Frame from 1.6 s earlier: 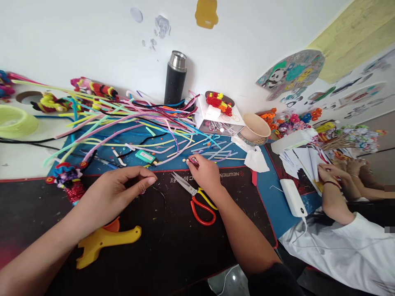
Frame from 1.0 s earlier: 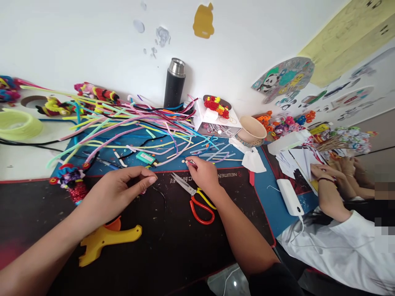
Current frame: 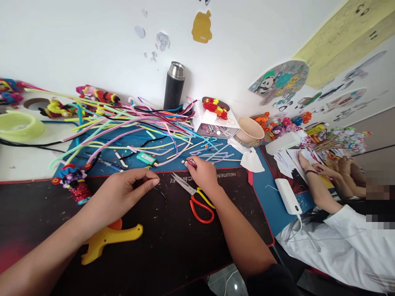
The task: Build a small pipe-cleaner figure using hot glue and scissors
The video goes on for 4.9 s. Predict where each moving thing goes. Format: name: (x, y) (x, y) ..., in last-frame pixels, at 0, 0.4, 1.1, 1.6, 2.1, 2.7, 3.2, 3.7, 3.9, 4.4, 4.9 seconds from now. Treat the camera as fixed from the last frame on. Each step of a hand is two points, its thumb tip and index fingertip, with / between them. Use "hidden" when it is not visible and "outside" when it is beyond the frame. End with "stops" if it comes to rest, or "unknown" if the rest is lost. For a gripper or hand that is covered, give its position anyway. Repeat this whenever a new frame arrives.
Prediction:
red lighter: (192, 164) (192, 165) (193, 163) (207, 157) (207, 158) (199, 161) (192, 164) stops
left hand: (162, 180)/(158, 185) (161, 180)/(158, 185) (162, 183)/(160, 185) (143, 165)/(140, 165) (134, 159)/(130, 162) (134, 159)/(131, 162) (137, 162)/(134, 164) (141, 164)/(139, 167) (142, 165)/(140, 167) (144, 169)/(144, 170) (144, 169)/(144, 169)
right hand: (187, 163)/(186, 160) (188, 164)/(187, 161) (188, 162)/(187, 161) (200, 153)/(197, 155) (200, 154)/(198, 156) (192, 160)/(191, 158) (186, 163)/(188, 161) stops

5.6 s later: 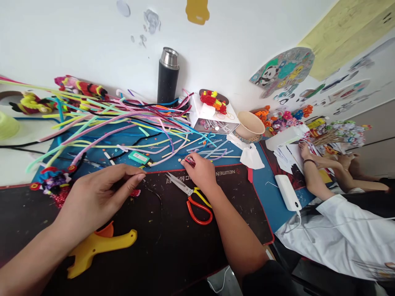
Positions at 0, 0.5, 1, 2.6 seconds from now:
left hand: (141, 176)/(143, 178) (141, 174)/(143, 175) (145, 176)/(145, 178) (149, 180)/(149, 182)

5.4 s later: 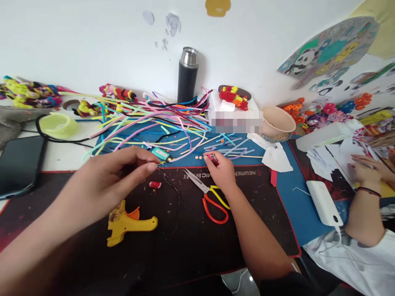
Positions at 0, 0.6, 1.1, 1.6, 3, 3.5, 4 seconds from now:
yellow hot glue gun: (124, 225) (124, 225) (124, 225) (124, 225) (124, 225) (125, 207) (126, 188)
red lighter: (213, 159) (191, 174) (181, 190) (177, 190) (184, 193) stops
small white bead: (201, 157) (201, 157) (201, 157) (201, 157) (201, 159) (187, 168) (184, 174)
left hand: (152, 166)/(155, 169) (155, 181)/(157, 184) (154, 183)/(157, 186) (152, 182)/(155, 185) (145, 187)/(148, 187) unknown
right hand: (205, 156)/(203, 156) (184, 175)/(184, 172) (177, 194)/(178, 188) (174, 196)/(176, 186) (201, 158)/(199, 159) (188, 170)/(187, 170) (185, 176)/(185, 176)

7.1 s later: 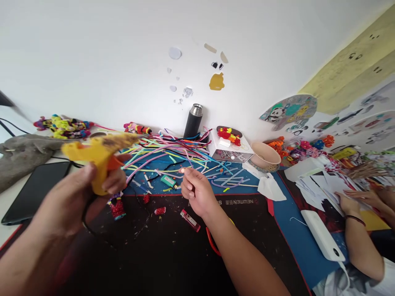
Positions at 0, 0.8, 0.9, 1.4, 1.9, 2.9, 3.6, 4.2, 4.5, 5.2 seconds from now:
yellow hot glue gun: (99, 155) (150, 181) (151, 180) hidden hidden (153, 182) (153, 181) (137, 174) (82, 156) (122, 248)
small white bead: (183, 170) (188, 173) (187, 174) (185, 176) (185, 176) (185, 175) (186, 175) (188, 173) (191, 172) (199, 195)
left hand: (103, 160)/(120, 171) (144, 184)/(150, 199) (144, 185)/(148, 201) unknown
right hand: (185, 170)/(180, 175) (191, 172)/(186, 176) (190, 173)/(185, 177) (188, 174)/(185, 181) (187, 174)/(189, 185) (188, 174)/(186, 181) (188, 174)/(185, 180) (191, 173)/(186, 177) (193, 171)/(188, 175) (201, 195)/(197, 198)

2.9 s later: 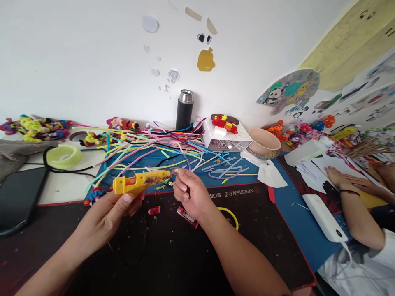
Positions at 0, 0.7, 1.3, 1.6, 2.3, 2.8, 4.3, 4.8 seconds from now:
yellow hot glue gun: (137, 183) (136, 182) (116, 176) (33, 161) (111, 257) (110, 273) stops
small red pipe-cleaner piece: (154, 210) (154, 210) (154, 210) (154, 210) (154, 210) (154, 210) (156, 178) (161, 183)
small white bead: (176, 171) (177, 171) (179, 169) (182, 167) (193, 191) (192, 195) (172, 173) (168, 180)
left hand: (136, 191)/(141, 205) (136, 188)/(137, 206) (120, 187)/(129, 192) (43, 170)/(66, 172) (92, 248)/(116, 234) unknown
right hand: (178, 169)/(179, 177) (178, 169)/(177, 176) (181, 168)/(177, 173) (183, 166)/(179, 170) (194, 191)/(191, 195) (193, 194)/(191, 200) (172, 174)/(172, 176) (170, 178)/(169, 179)

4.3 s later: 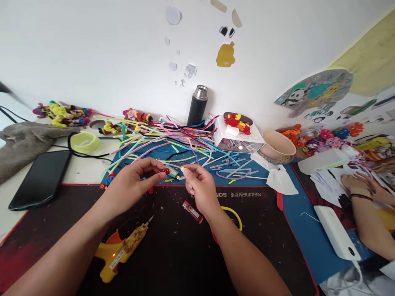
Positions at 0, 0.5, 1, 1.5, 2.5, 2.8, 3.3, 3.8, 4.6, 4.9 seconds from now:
small red pipe-cleaner piece: (167, 171) (172, 177) (172, 177) (173, 177) (173, 177) (173, 178) (173, 177) stops
small white bead: (182, 169) (178, 174) (178, 175) (178, 176) (177, 176) (178, 175) (178, 175) (175, 172) stops
left hand: (169, 172)/(166, 171) (173, 177)/(171, 177) (174, 178)/(173, 178) (175, 178)/(173, 178) (175, 178)/(172, 178) (175, 177)/(172, 178) (176, 177)/(172, 178) (176, 176)/(171, 177) (173, 175)/(169, 176) (172, 174)/(168, 173)
right hand: (182, 169)/(181, 171) (180, 173)/(179, 173) (178, 174)/(177, 174) (177, 175)/(177, 175) (177, 175)/(176, 176) (178, 174)/(176, 173) (181, 173)/(178, 174) (185, 171)/(181, 173) (181, 174)/(183, 181) (187, 170)/(186, 187)

